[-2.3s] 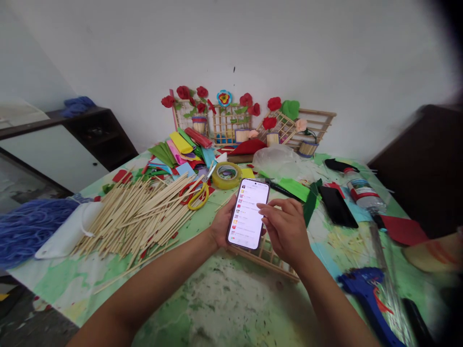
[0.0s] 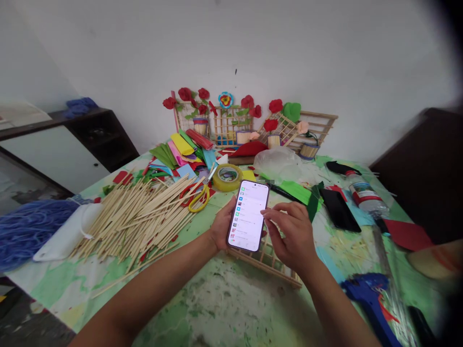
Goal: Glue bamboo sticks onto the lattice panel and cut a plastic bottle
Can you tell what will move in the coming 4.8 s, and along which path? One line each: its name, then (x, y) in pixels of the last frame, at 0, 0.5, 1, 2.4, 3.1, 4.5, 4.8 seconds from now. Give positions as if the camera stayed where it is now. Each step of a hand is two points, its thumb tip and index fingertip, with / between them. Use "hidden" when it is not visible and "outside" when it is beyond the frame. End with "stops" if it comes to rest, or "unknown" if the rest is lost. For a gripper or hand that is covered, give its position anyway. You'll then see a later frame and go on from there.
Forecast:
right hand: (269, 220)/(263, 218) (268, 221)/(263, 220) (259, 235)/(257, 234) (254, 233)/(250, 221) (260, 224)/(254, 218) (251, 230)/(253, 206) (250, 231)/(254, 205)

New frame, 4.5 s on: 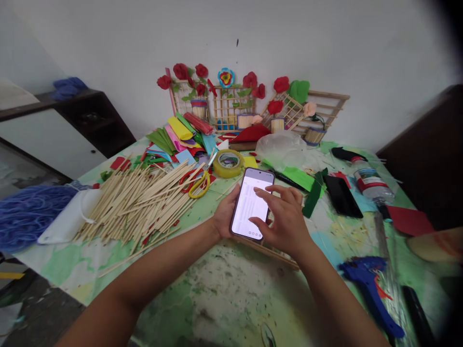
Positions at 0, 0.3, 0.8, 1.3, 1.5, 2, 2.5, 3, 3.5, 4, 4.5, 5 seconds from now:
right hand: (253, 216)/(255, 191) (252, 216)/(256, 191) (259, 211)/(255, 207) (251, 217)/(250, 197) (250, 217)/(251, 195) (259, 215)/(249, 210) (263, 207)/(252, 199) stops

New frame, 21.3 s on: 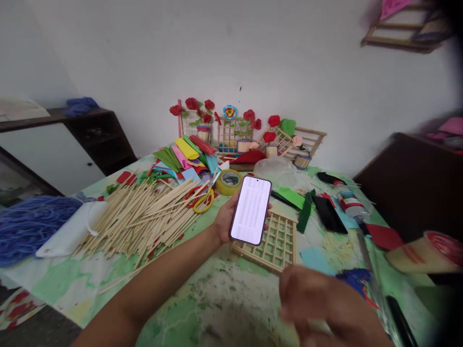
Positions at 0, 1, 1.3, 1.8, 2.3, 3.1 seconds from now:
smartphone with lit white screen: (251, 210) (258, 219) (257, 218) (252, 213) (246, 211) (245, 212)
left hand: (240, 191)/(267, 197) (249, 199)/(278, 207) (245, 196)/(275, 205) (241, 196)/(267, 203) (237, 197)/(259, 203) (235, 197)/(257, 203)
right hand: (296, 301)/(278, 286) (302, 247)/(297, 246) (302, 246)/(297, 246) (300, 246)/(296, 247) stops

